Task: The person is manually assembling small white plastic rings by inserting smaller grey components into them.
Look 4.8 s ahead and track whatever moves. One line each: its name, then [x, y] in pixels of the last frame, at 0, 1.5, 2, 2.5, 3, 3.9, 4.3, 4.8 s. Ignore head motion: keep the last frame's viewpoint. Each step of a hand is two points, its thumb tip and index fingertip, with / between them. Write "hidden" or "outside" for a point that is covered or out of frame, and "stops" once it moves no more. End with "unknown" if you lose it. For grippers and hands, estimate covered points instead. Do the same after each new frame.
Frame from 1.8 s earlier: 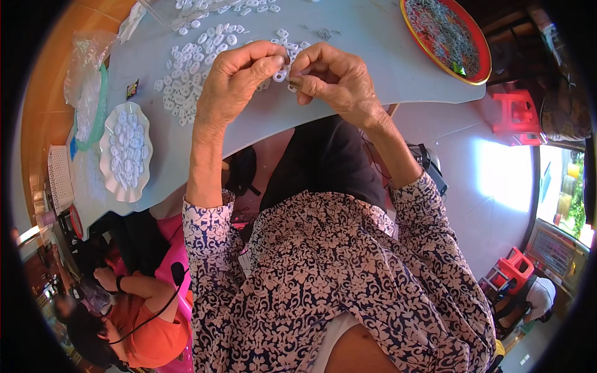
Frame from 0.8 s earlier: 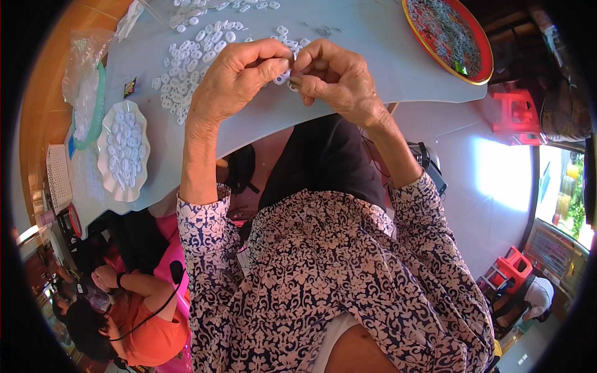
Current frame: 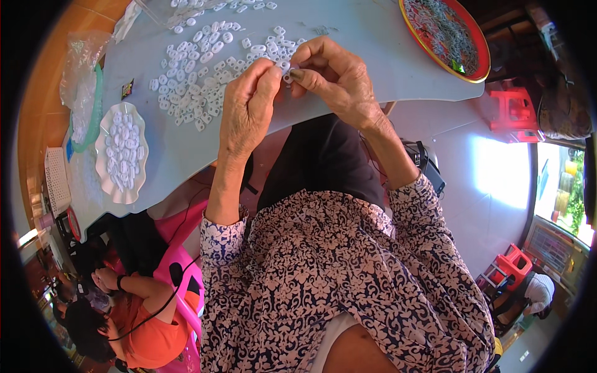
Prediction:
left hand: [275, 66]/[273, 82] [276, 74]/[272, 90] [276, 74]/[276, 86] [274, 68]/[281, 82] [282, 78]/[282, 95] [289, 88]/[296, 98] [292, 93]/[296, 99] [293, 93]/[298, 97]
right hand: [296, 72]/[298, 64] [284, 94]/[292, 75] [284, 91]/[295, 77] [286, 85]/[290, 70] [297, 80]/[293, 71] outside outside outside

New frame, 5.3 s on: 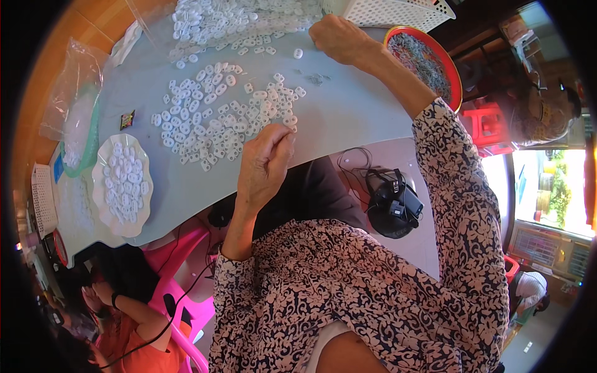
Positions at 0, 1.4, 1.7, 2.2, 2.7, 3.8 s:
small grey metal spring: hidden [301, 92] [299, 92] [299, 94] [291, 105] [296, 98]
left hand: [290, 140]/[293, 136] [216, 85]/[218, 84] [199, 86]/[202, 83] [222, 96]/[221, 94] [226, 91]/[225, 90] [291, 104]/[295, 107]
right hand: [322, 39]/[326, 38] [307, 99]/[302, 87] [306, 100]/[301, 88] [306, 100]/[301, 87] [299, 110]/[295, 102] [304, 101]/[300, 88]

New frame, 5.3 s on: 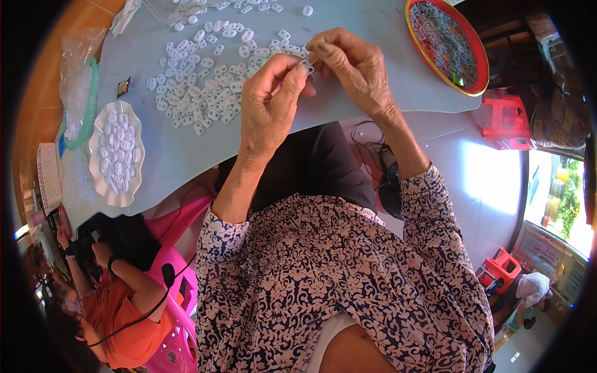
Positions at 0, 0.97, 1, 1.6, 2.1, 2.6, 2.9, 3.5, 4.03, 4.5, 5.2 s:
white oval plastic shell: [307, 10] [307, 10] [307, 10] [305, 13] [304, 15] [306, 60] [306, 59] [295, 51] stops
flat white plastic insert: [307, 67] [302, 64] [301, 64] [299, 57] [310, 49] [310, 59] [311, 59] [305, 58] [305, 60] [302, 62] [308, 62]
left hand: [306, 67]/[307, 73] [302, 70]/[309, 70] [300, 70]/[309, 69] [303, 4]/[291, 8] [300, 21]/[286, 31] [303, 64]/[307, 78] [303, 60]/[312, 74] [285, 49]/[297, 58] [289, 48]/[298, 61] [294, 48]/[291, 64] [290, 52]/[297, 66]
right hand: [315, 47]/[312, 52] [307, 63]/[309, 63] [305, 64]/[308, 62] [305, 62]/[307, 57] [317, 54]/[320, 48] [316, 57]/[314, 58] [318, 61]/[316, 55] [314, 60]/[308, 48] [315, 64]/[309, 43] stops

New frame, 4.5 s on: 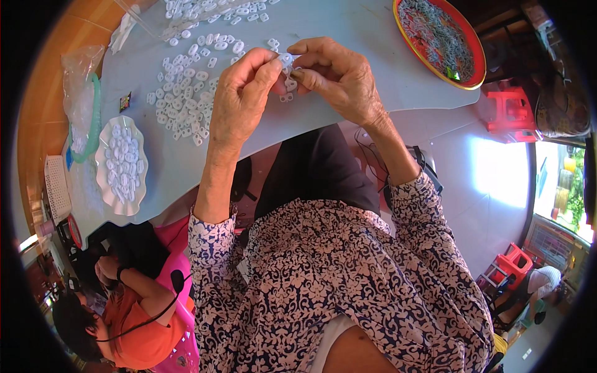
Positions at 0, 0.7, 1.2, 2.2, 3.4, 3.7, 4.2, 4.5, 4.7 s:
white oval plastic shell: [285, 60] [288, 61] [291, 66] [283, 95] [288, 89] [284, 93] hidden hidden hidden
flat white plastic insert: [291, 70] [297, 70] [297, 66] [288, 96] hidden hidden hidden hidden hidden
left hand: [280, 58]/[280, 73] [277, 62]/[287, 75] [285, 67]/[287, 75] [272, 90]/[275, 111] [276, 88]/[283, 106] [279, 102]/[284, 112] [270, 97]/[283, 105] [268, 102]/[279, 107] [273, 105]/[280, 106]
right hand: [302, 74]/[295, 52] [302, 74]/[296, 54] [301, 75]/[294, 57] [283, 115]/[277, 82] [292, 88]/[285, 81] [290, 95]/[287, 88] outside [243, 18]/[239, 13] [235, 34]/[233, 30]

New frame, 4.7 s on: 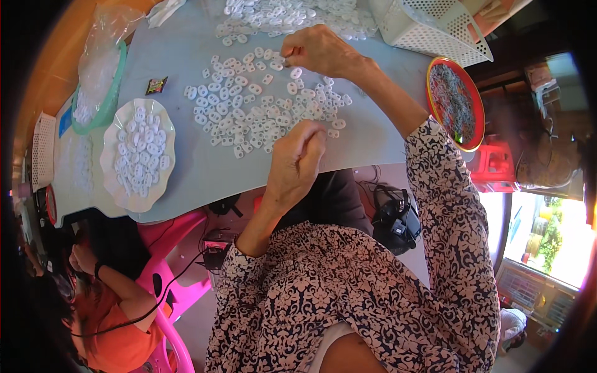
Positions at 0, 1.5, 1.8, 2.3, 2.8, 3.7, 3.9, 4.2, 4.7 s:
flat white plastic insert: hidden [302, 125] [311, 132] [318, 137] stops
left hand: [320, 137]/[324, 139] [304, 129]/[309, 128] [308, 133]/[312, 130] [313, 139]/[318, 139] stops
right hand: [289, 57]/[287, 52] [311, 122]/[310, 119] [340, 65]/[339, 61] [350, 75]/[348, 72] [357, 71]/[355, 69] [374, 80]/[371, 79] [371, 80]/[369, 79] [367, 79]/[367, 79] [367, 88]/[372, 84]

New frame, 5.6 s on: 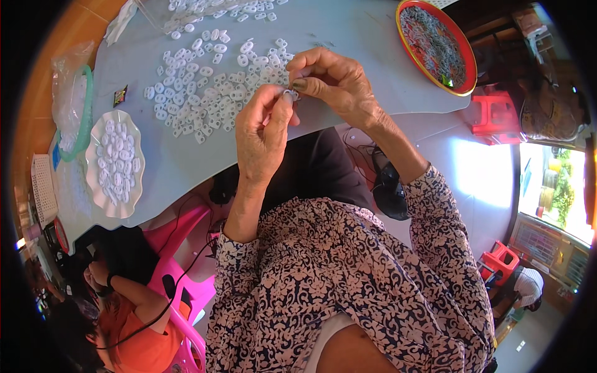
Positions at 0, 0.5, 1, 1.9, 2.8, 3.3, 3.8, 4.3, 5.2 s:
white oval plastic shell: hidden hidden hidden hidden hidden hidden [278, 70] [289, 81] [288, 74]
left hand: [288, 96]/[292, 98] [287, 98]/[290, 104] [292, 99]/[292, 104] [288, 101]/[290, 104] [259, 74]/[257, 70] [253, 68]/[254, 59] [272, 71]/[272, 63] [291, 85]/[286, 80] [281, 76]/[282, 77]
right hand: [299, 85]/[290, 69] [297, 87]/[293, 85] [291, 88]/[295, 88] [296, 83]/[298, 90] [299, 90]/[299, 91] [296, 95]/[295, 90] [302, 90]/[297, 84] [308, 81]/[301, 80] [307, 86]/[302, 76]

